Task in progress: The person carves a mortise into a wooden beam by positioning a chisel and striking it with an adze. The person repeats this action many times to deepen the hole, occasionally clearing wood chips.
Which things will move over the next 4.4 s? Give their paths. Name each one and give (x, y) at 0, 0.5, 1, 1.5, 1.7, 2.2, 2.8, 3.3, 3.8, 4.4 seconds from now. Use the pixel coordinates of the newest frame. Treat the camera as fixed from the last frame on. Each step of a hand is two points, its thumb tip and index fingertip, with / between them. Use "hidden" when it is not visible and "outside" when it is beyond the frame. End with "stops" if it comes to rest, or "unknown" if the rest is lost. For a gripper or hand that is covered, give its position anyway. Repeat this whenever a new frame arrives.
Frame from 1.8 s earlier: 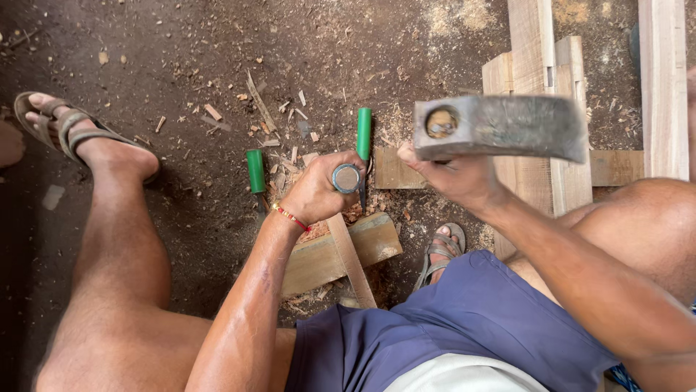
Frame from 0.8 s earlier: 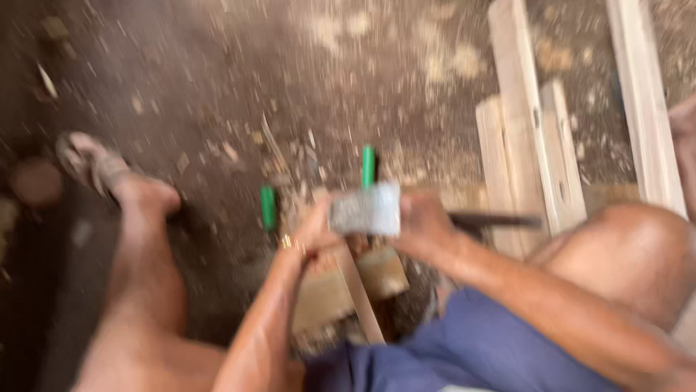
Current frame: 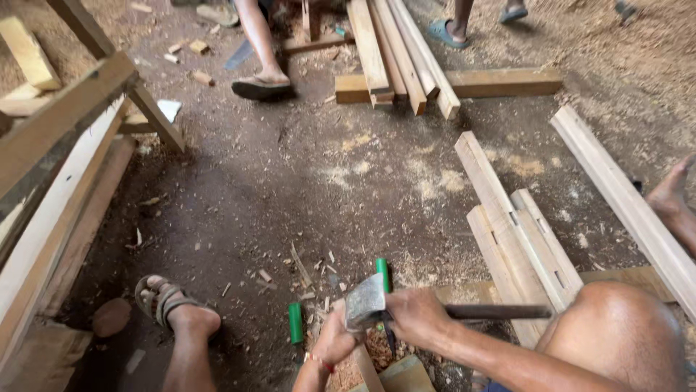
steel adze with dark wooden handle: (370, 303) (462, 287) (473, 273) (472, 264) (478, 266) (476, 258) (472, 261) (472, 262) (471, 263) (467, 267)
green-handled chisel with metal-ringed cap: hidden (351, 310) (323, 305) (331, 308) (332, 307) (335, 342) (336, 340) (336, 341) stops
left hand: (369, 331)/(372, 317) (360, 326)/(361, 305) (352, 300)/(338, 299) (354, 311)/(341, 300) (351, 316)/(335, 297) (354, 346)/(349, 335) (353, 348)/(350, 336) (353, 349)/(350, 337) stops
right hand: (395, 313)/(388, 307) (418, 292)/(418, 290) (423, 274)/(433, 280) (423, 268)/(430, 275) (427, 267)/(435, 273) (426, 262)/(433, 268) (420, 266)/(429, 272) (421, 267)/(428, 273) (420, 269)/(428, 275) (416, 273)/(424, 279)

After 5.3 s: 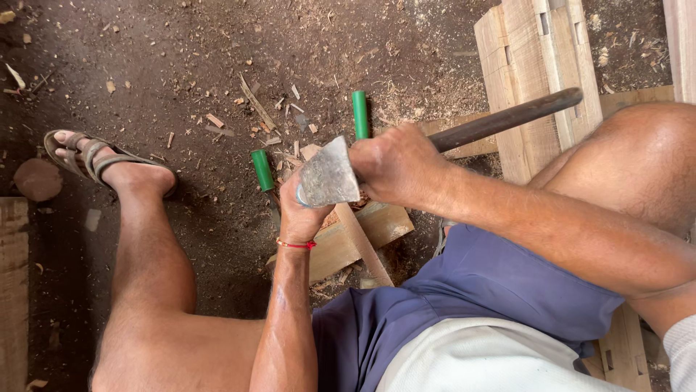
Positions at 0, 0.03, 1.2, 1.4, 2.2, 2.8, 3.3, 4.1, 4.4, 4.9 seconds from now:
steel adze with dark wooden handle: (335, 174) (335, 173) (334, 193) (322, 189) (330, 177) (433, 141) (473, 95) (460, 98) (455, 103) (333, 209)
green-handled chisel with metal-ringed cap: (302, 196) (302, 196) hidden hidden hidden (308, 173) (291, 206) (300, 208) (302, 207) (303, 198)
left hand: (339, 192)/(328, 166) (338, 192)/(328, 166) (337, 185)/(332, 169) (332, 181)/(331, 171) (340, 181)/(336, 172) (327, 181)/(319, 166) (317, 202)/(305, 195) (323, 208)/(314, 201) (325, 206)/(316, 199) (334, 188)/(322, 183)
right hand: (350, 165)/(359, 164) (347, 165)/(357, 165) (335, 182)/(335, 172) (350, 172)/(324, 158) (340, 175)/(345, 164) (363, 149)/(372, 144) (397, 111)/(408, 104) (385, 119)/(396, 114) (378, 128)/(389, 120) (333, 200)/(326, 181)

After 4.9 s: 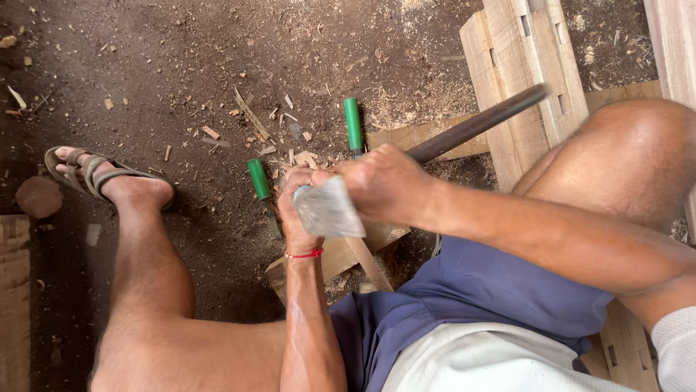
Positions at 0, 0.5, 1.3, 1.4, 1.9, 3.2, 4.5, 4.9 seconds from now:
steel adze with dark wooden handle: (332, 207) (329, 186) (418, 114) (411, 104) (398, 124) (338, 196) (339, 195) (324, 197)
green-handled chisel with metal-ringed cap: (301, 197) (289, 200) (267, 205) (273, 204) (290, 204) hidden (302, 196) hidden
left hand: (333, 187)/(320, 183) (331, 181)/(321, 179) (298, 197)/(272, 184) (298, 197)/(285, 189) (316, 209)/(304, 197) (328, 187)/(318, 179) (333, 186)/(321, 181) (335, 183)/(327, 177)
right hand: (331, 198)/(324, 180) (324, 190)/(333, 178) (356, 153)/(359, 119) (358, 152)/(359, 118) (344, 165)/(345, 137) (320, 194)/(316, 185) (320, 195)/(326, 180) (317, 184)/(324, 173)

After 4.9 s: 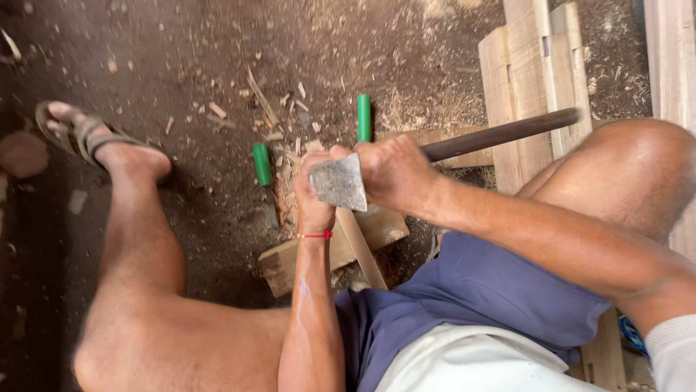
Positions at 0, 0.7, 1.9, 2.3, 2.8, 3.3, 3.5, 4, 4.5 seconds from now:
steel adze with dark wooden handle: (343, 182) (343, 152) (456, 60) (432, 85) (359, 159) (347, 169) (334, 160) (348, 153) (455, 131)
green-handled chisel with metal-ringed cap: hidden hidden (302, 161) (310, 161) (306, 168) (309, 169) (310, 170) (311, 170) (307, 143)
left hand: (345, 170)/(338, 164) (347, 157)/(340, 144) (328, 165)/(318, 157) (335, 166)/(327, 157) (341, 159)/(335, 149) (339, 155)/(335, 151) (334, 148)/(337, 150) (347, 165)/(336, 144) (339, 138)/(326, 125)
right hand: (336, 168)/(346, 158) (352, 146)/(351, 144) (391, 121)/(398, 106) (383, 143)/(381, 114) (340, 147)/(333, 126) (332, 157)/(333, 140) (338, 147)/(331, 132) (340, 151)/(343, 129) (385, 150)/(395, 134)

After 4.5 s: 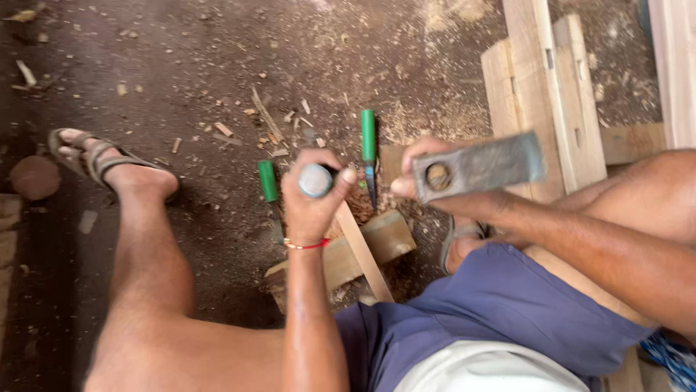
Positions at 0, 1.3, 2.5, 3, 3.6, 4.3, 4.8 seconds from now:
steel adze with dark wooden handle: (468, 169) (512, 127) (402, 185) (381, 206) (490, 167) (507, 147) (389, 186)
green-handled chisel with metal-ringed cap: (315, 181) (347, 178) (344, 186) (350, 183) (359, 179) (351, 192) (339, 198)
left hand: (347, 175)/(334, 163) (362, 197)/(360, 177) (370, 202)/(369, 181) (368, 205)/(360, 187) (365, 197)/(367, 179) (363, 209)/(363, 190) (371, 209)/(371, 185)
right hand: (395, 188)/(405, 171) (437, 150)/(446, 132) (386, 192)/(381, 178) (367, 207)/(369, 191) (399, 177)/(421, 175) (421, 167)/(440, 158) (385, 197)/(377, 188)

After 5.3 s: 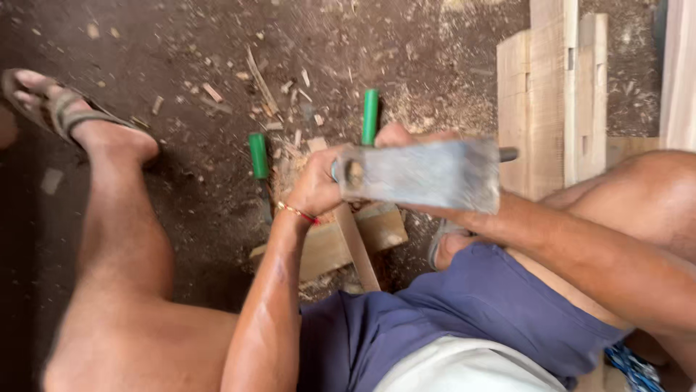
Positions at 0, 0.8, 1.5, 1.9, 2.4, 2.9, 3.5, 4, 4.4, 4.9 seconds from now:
steel adze with dark wooden handle: (415, 174) (482, 82) (456, 102) (402, 184) (378, 169) (533, 117) (516, 93) (438, 136) (382, 162) (378, 174)
green-handled chisel with metal-ringed cap: (336, 171) (348, 161) (352, 175) (339, 186) (327, 167) (313, 144) (349, 164) (350, 169) (344, 165) (338, 160)
left hand: (364, 187)/(361, 167) (359, 180)/(364, 158) (356, 192)/(364, 173) (369, 199)/(363, 176) (361, 191)/(362, 164) (342, 159)/(336, 139) (359, 184)/(362, 163) (365, 187)/(373, 159) (377, 181)/(375, 155) (362, 185)/(365, 158)
right hand: (377, 169)/(371, 156) (409, 133)/(417, 117) (395, 156)/(403, 128) (375, 184)/(388, 179) (375, 169)/(368, 158) (422, 131)/(436, 115) (427, 141)/(437, 123) (397, 160)/(394, 146) (375, 168)/(361, 151) (377, 171)/(361, 155)

